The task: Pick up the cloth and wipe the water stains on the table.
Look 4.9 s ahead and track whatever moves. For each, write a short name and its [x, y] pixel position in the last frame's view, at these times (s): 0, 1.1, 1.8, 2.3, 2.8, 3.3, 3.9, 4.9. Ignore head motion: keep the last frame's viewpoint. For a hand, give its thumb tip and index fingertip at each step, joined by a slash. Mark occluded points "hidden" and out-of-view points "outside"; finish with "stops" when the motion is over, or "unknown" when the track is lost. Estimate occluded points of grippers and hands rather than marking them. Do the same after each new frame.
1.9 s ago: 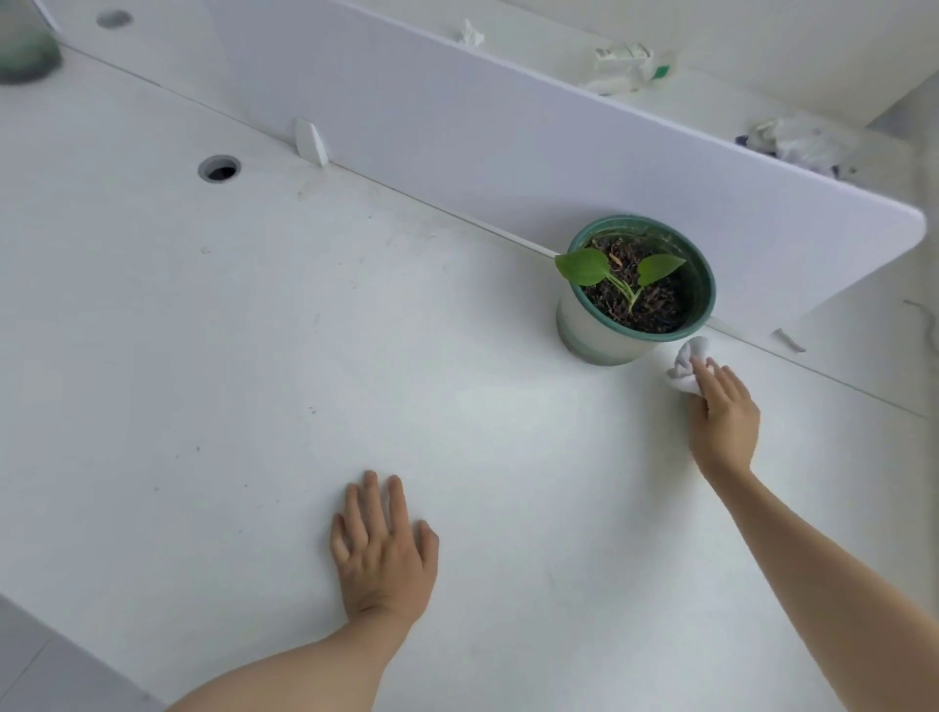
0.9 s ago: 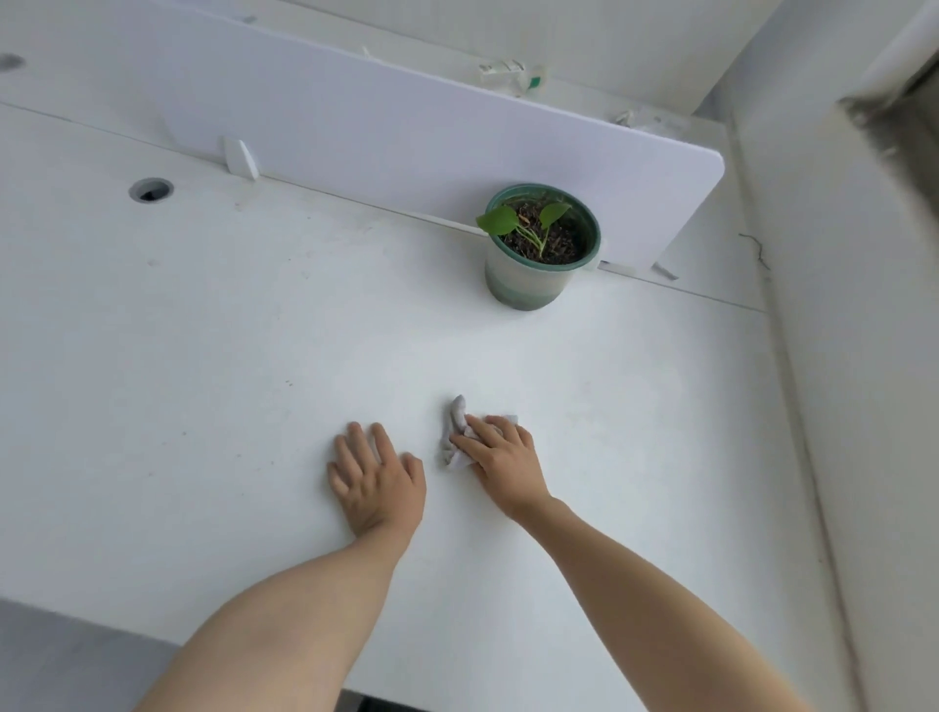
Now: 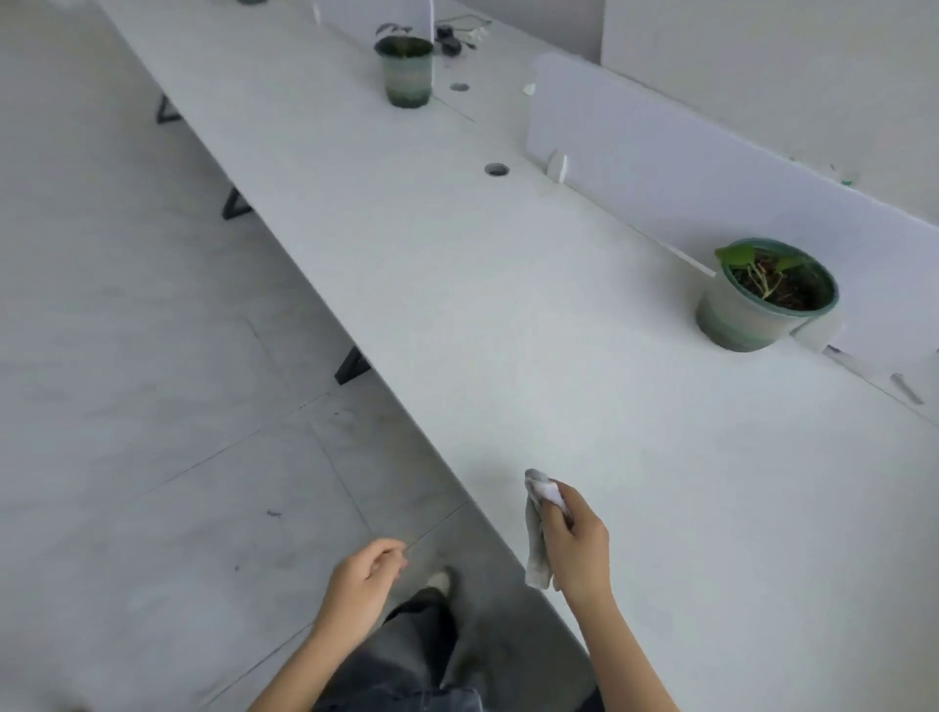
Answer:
grey-white cloth: [538, 521] [234, 396] [235, 225] [215, 162] [276, 119] [405, 85] [416, 114] [372, 112]
left hand: [394, 553]/[411, 548] [123, 440]/[129, 436] [152, 250]/[162, 252] [148, 141]/[154, 144] [205, 111]/[213, 109] [301, 105]/[305, 113] [306, 111]/[310, 108] [306, 96]/[310, 108]
right hand: [541, 485]/[524, 500] [233, 380]/[233, 375] [236, 212]/[230, 211] [221, 151]/[221, 149] [291, 113]/[278, 108] [408, 72]/[416, 78] [402, 120]/[414, 123] [361, 110]/[375, 121]

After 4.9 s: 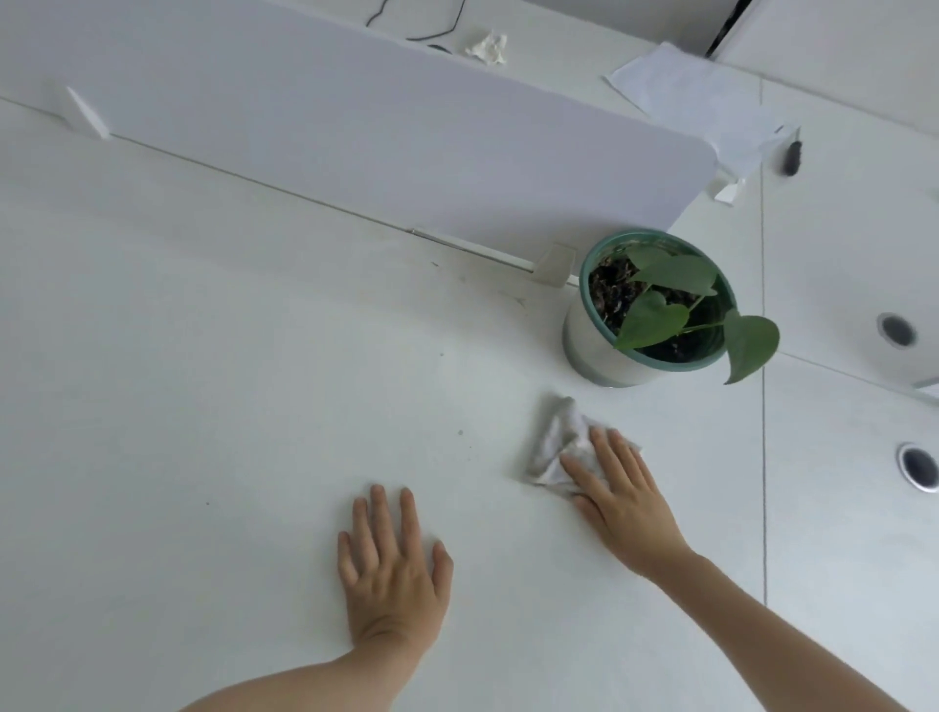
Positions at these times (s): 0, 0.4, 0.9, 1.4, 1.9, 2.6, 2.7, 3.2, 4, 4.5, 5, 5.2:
grey-white cloth: [568, 445] [667, 415] [531, 518] outside outside outside outside outside outside outside outside outside
left hand: [425, 526]/[394, 498] [429, 546]/[397, 498] [436, 557]/[410, 523] [402, 559]/[398, 515] outside outside outside outside outside outside outside outside
right hand: [578, 478]/[573, 453] [650, 434]/[666, 406] [527, 546]/[524, 527] outside/[568, 681] outside outside outside outside outside outside outside outside

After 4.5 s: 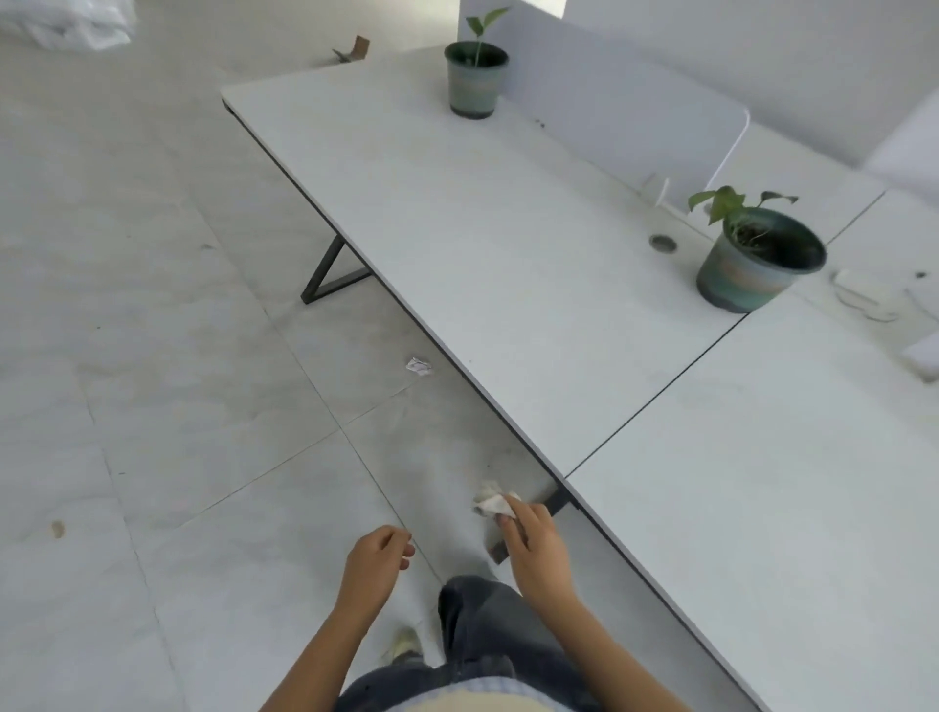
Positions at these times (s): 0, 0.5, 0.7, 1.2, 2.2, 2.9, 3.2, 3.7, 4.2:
grey-white cloth: [494, 504] [613, 353] [735, 353] [789, 334] [652, 252] [705, 315] [619, 323] [659, 388] [612, 404]
left hand: [404, 532]/[415, 540] [500, 337]/[507, 340] [566, 294]/[547, 293] [563, 305]/[545, 303] [563, 294]/[553, 280] [564, 305]/[549, 303] [570, 294]/[555, 290] [568, 299]/[561, 276] [507, 277]/[515, 282]
right hand: [502, 509]/[493, 490] [624, 361]/[618, 343] [741, 350]/[724, 354] [767, 324]/[785, 325] [641, 259]/[648, 254] [686, 309]/[693, 322] [607, 323]/[602, 331] [666, 381]/[673, 379] [629, 393]/[612, 384]

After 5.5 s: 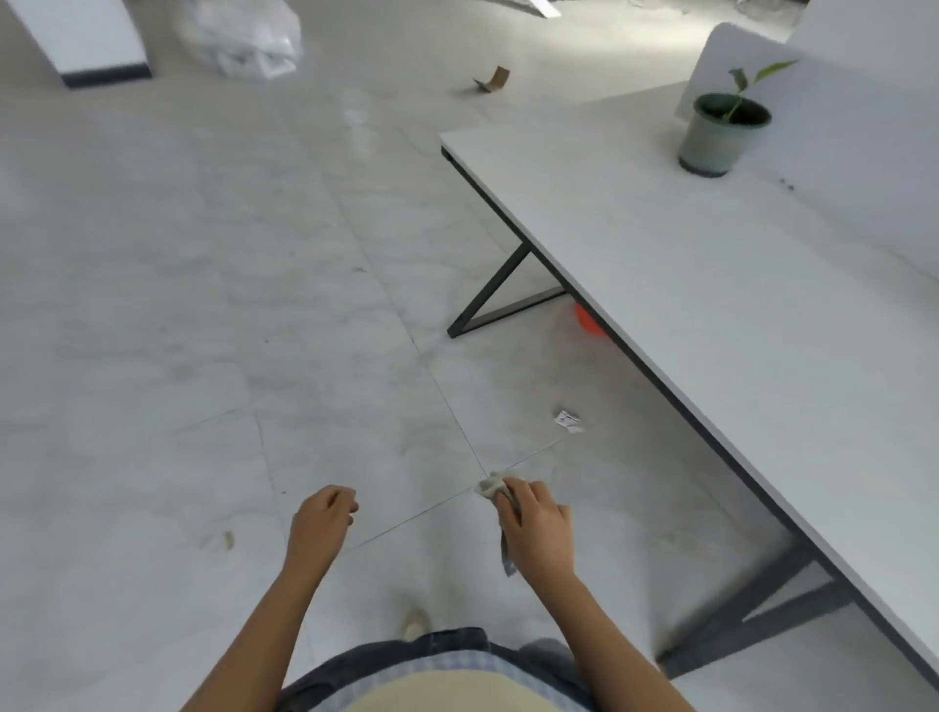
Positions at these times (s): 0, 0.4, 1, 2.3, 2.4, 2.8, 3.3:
grey-white cloth: [499, 502] [496, 392] [521, 239] [737, 177] [742, 186] [669, 173] [657, 142]
left hand: [350, 490]/[361, 496] [395, 405]/[405, 417] [442, 261]/[450, 264] [571, 177]/[562, 185] [571, 175]/[563, 180] [572, 173]/[569, 163] [572, 173]/[570, 161]
right hand: [502, 493]/[497, 493] [496, 389]/[494, 399] [524, 232]/[520, 244] [731, 176]/[750, 178] [720, 185]/[740, 186] [654, 176]/[657, 179] [648, 149]/[656, 146]

